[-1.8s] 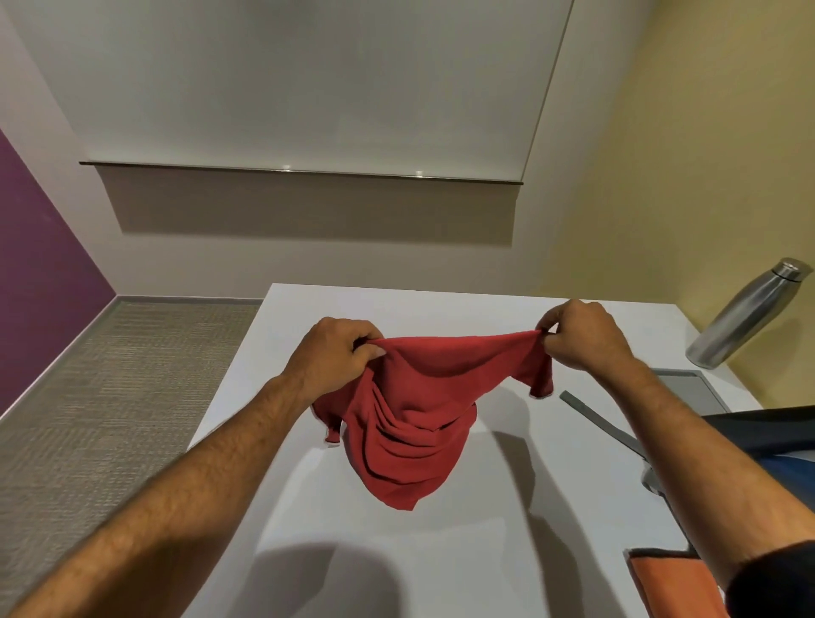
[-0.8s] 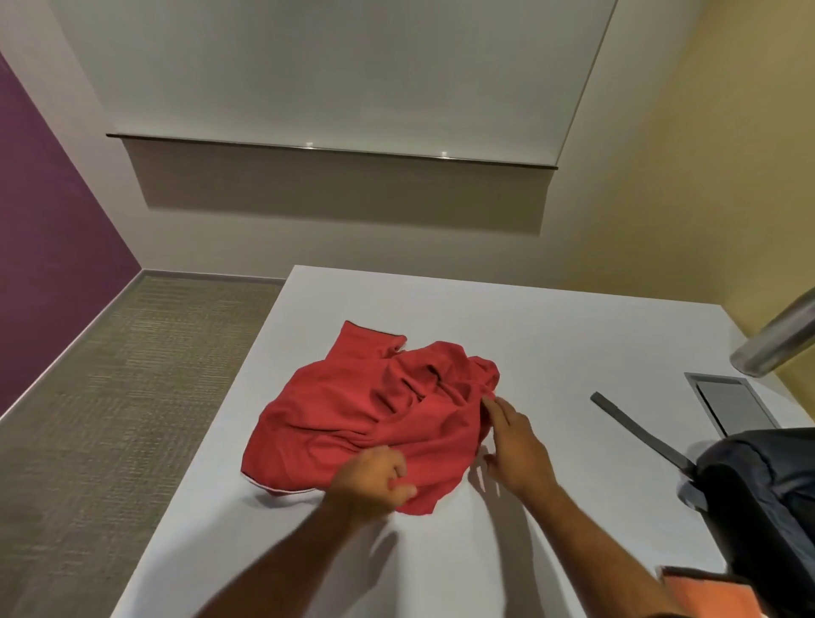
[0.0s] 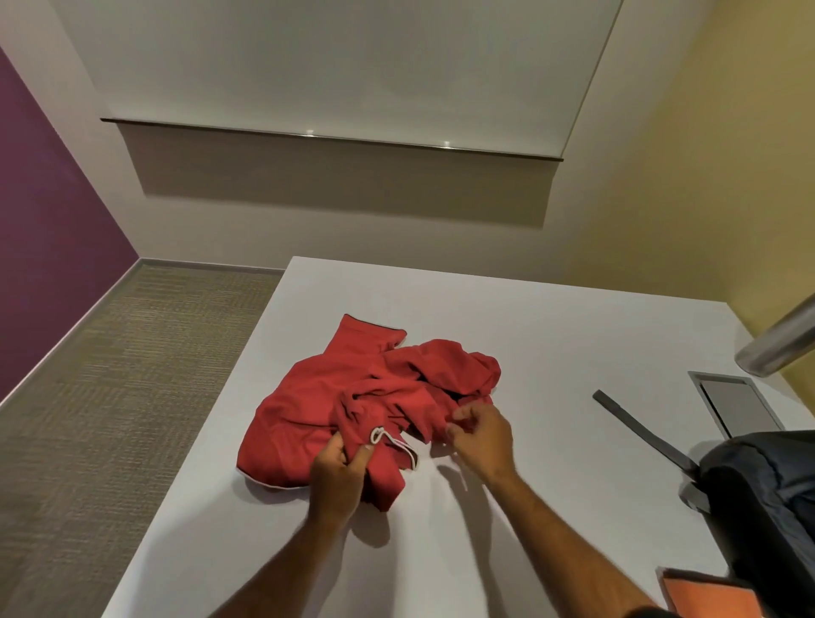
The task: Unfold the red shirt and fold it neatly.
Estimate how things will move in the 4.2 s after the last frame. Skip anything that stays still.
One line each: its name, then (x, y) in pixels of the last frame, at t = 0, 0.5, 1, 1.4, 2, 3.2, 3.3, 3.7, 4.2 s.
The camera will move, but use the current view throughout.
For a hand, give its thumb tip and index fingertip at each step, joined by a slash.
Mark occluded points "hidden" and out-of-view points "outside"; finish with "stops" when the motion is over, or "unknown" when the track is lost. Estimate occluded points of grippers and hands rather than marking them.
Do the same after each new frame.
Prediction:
red shirt: (363, 401) (376, 399) (411, 376) (412, 468) (415, 477) (406, 462) (403, 447) (390, 477) (396, 475)
left hand: (370, 445)/(362, 459) (324, 404)/(322, 408) (299, 337)/(307, 331) (275, 529)/(285, 524) (256, 522)/(254, 522) (211, 465)/(210, 473) (193, 451)/(191, 459) (206, 547)/(177, 569) (191, 550)/(189, 553)
right hand: (449, 435)/(448, 422) (530, 413)/(520, 399) (627, 363)/(612, 333) (561, 577)/(554, 573) (580, 488)/(576, 476) (624, 497)/(630, 491) (650, 513)/(646, 501) (608, 552)/(604, 531) (606, 568)/(598, 555)

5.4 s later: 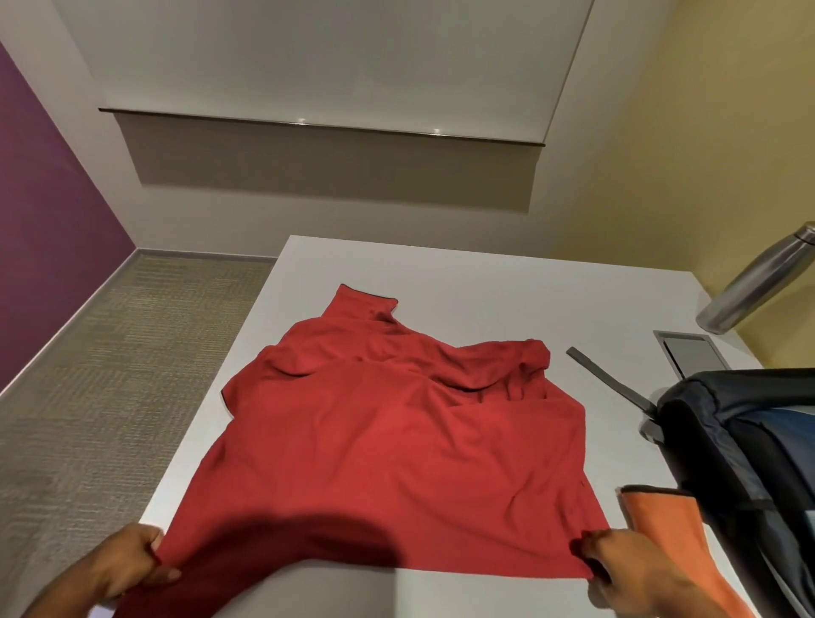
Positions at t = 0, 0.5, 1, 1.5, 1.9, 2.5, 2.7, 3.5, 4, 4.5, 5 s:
red shirt: (388, 452) (397, 438) (411, 402) (418, 401) (422, 387) (413, 370) (401, 390) (406, 377) (401, 385) (402, 395) (400, 402)
left hand: (160, 601)/(143, 582) (225, 436)/(202, 429) (324, 311)/(309, 312) (344, 308)/(322, 307) (320, 287)/(315, 291) (279, 252)/(286, 244) (296, 266)/(285, 258) (346, 360)/(319, 335) (349, 375)/(327, 349) (338, 458)/(315, 427) (332, 514)/(314, 461)
right hand: (588, 550)/(600, 551) (573, 431)/(579, 433) (524, 344)/(523, 331) (512, 361)/(505, 349) (502, 331)/(510, 329) (561, 300)/(558, 297) (565, 282)/(569, 265) (512, 383)/(531, 358) (578, 424)/(584, 421) (598, 475)/(609, 475) (540, 487)/(552, 453)

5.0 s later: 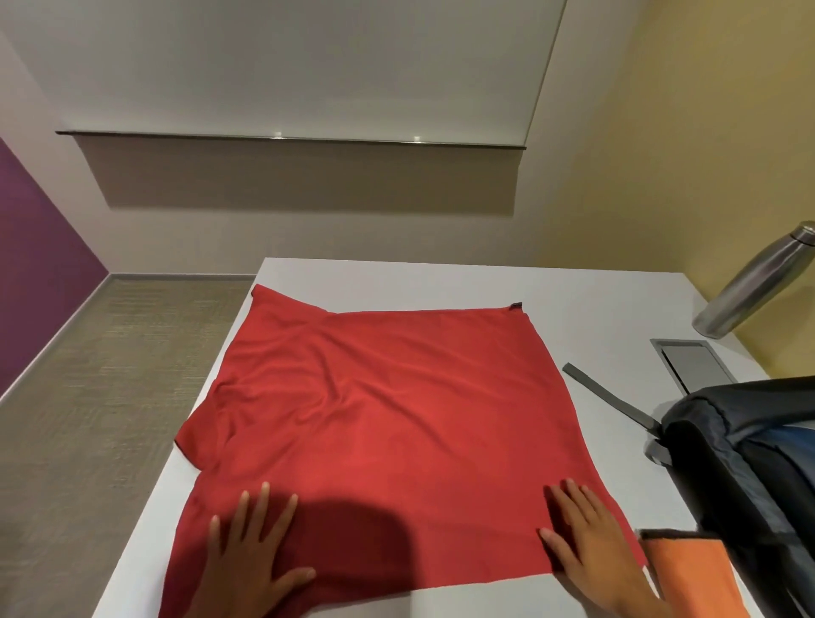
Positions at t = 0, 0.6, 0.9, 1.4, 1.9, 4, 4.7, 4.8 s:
red shirt: (388, 440) (393, 451) (394, 452) (395, 453) (396, 456) (393, 480) (395, 437) (394, 434)
left hand: (316, 583)/(295, 516) (279, 607)/(244, 540) (209, 599)/(195, 575) outside/(239, 617) outside outside (212, 440)/(196, 452) (221, 422)/(205, 432)
right hand: (545, 531)/(555, 489) (537, 563)/(553, 506) (559, 598)/(569, 559) (580, 603)/(579, 569) (582, 600)/(579, 564) (607, 594)/(585, 588) (596, 464)/(559, 459) (590, 452)/(555, 447)

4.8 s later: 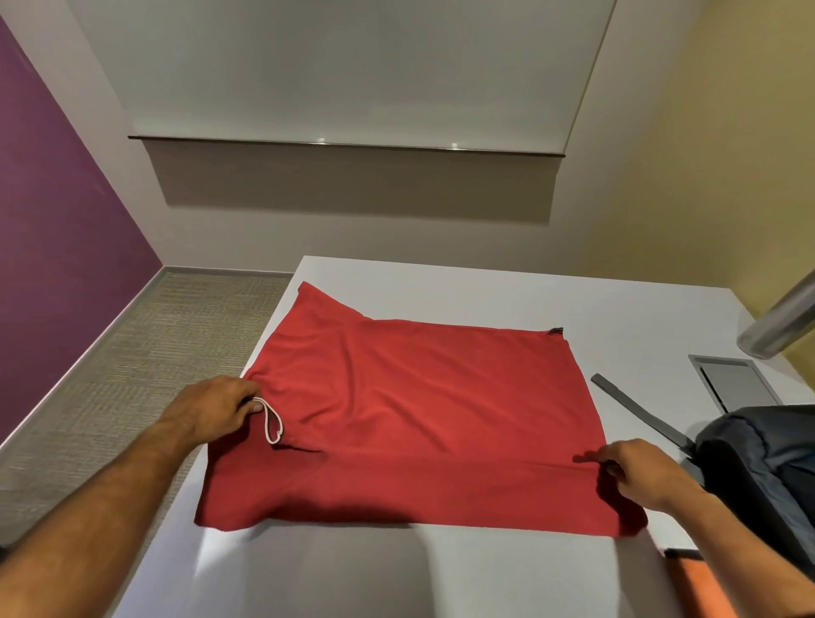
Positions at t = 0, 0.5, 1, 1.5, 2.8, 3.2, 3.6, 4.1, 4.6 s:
red shirt: (418, 427) (419, 422) (416, 426) (419, 419) (419, 421) (417, 421) (412, 424) (410, 456) (411, 480)
left hand: (259, 402)/(246, 410) (278, 361)/(267, 365) (292, 367)/(281, 370) (283, 420)/(270, 423) (240, 500)/(222, 504) (219, 480)/(211, 475) (200, 496)/(191, 490) (173, 559)/(162, 551) (164, 599)/(154, 587)
right hand: (615, 462)/(578, 454) (596, 433)/(564, 426) (565, 431)/(558, 421) (539, 470)/(560, 435) (583, 495)/(600, 500) (600, 507)/(615, 508) (610, 517)/(622, 521) (621, 570)/(633, 581) (628, 601)/(641, 604)

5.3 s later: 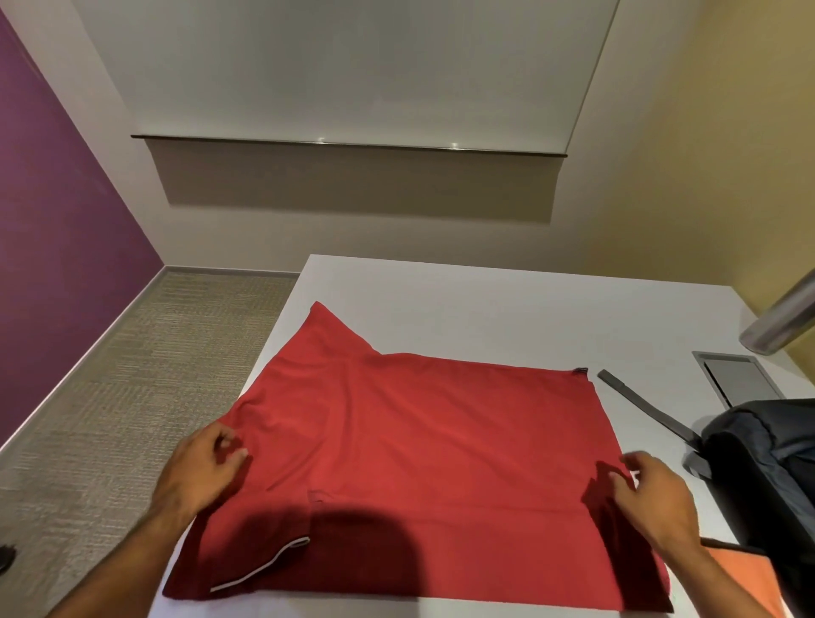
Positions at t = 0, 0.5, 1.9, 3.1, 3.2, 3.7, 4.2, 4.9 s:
red shirt: (427, 478) (427, 478) (423, 460) (418, 499) (418, 504) (418, 509) (420, 506) (422, 494)
left hand: (244, 458)/(238, 448) (327, 358)/(325, 340) (294, 349)/(281, 351) (235, 407)/(224, 402) (231, 421)/(220, 415) (217, 489)/(210, 474) (234, 466)/(219, 466) (278, 394)/(260, 391)
right hand: (613, 480)/(623, 465) (590, 382)/(586, 366) (563, 387)/(560, 381) (624, 459)/(604, 459) (627, 467)/(606, 461) (620, 511)/(605, 498) (517, 465)/(512, 468) (333, 410)/(336, 403)

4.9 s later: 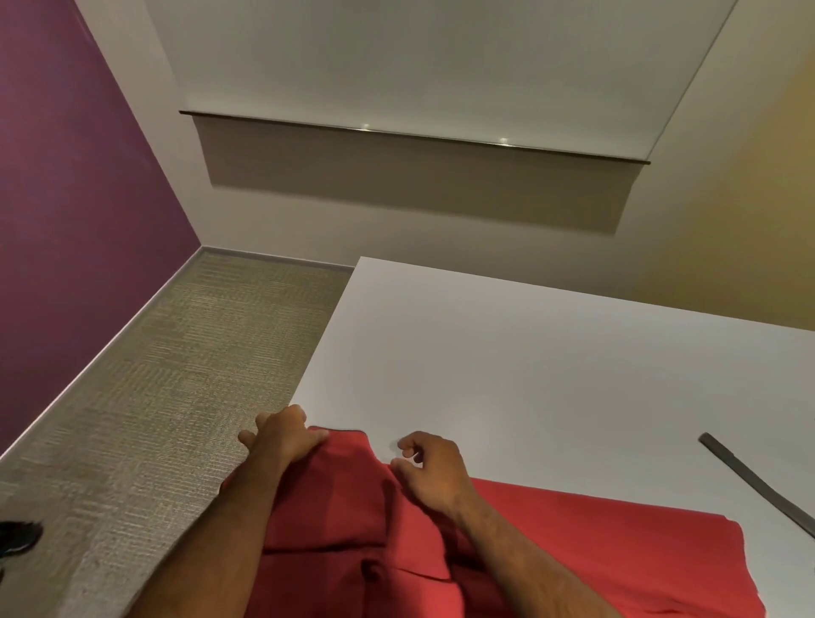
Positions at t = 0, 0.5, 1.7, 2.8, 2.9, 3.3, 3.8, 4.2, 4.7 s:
red shirt: (478, 554) (463, 555) (486, 572) (464, 578) (462, 574) (464, 576) (461, 579) (469, 592) (433, 607)
left hand: (327, 429)/(306, 421) (334, 441)/(339, 427) (268, 541)/(279, 539) outside/(541, 545) outside/(548, 552) outside/(542, 564) outside/(534, 570) outside/(593, 535) (608, 583)/(598, 555)
right hand: (394, 461)/(396, 451) (348, 461)/(340, 415) (400, 555)/(394, 541) (702, 591)/(737, 580) (714, 597)/(760, 598) (707, 609)/outside outside/(733, 610) (705, 606)/(704, 575) outside/(575, 530)

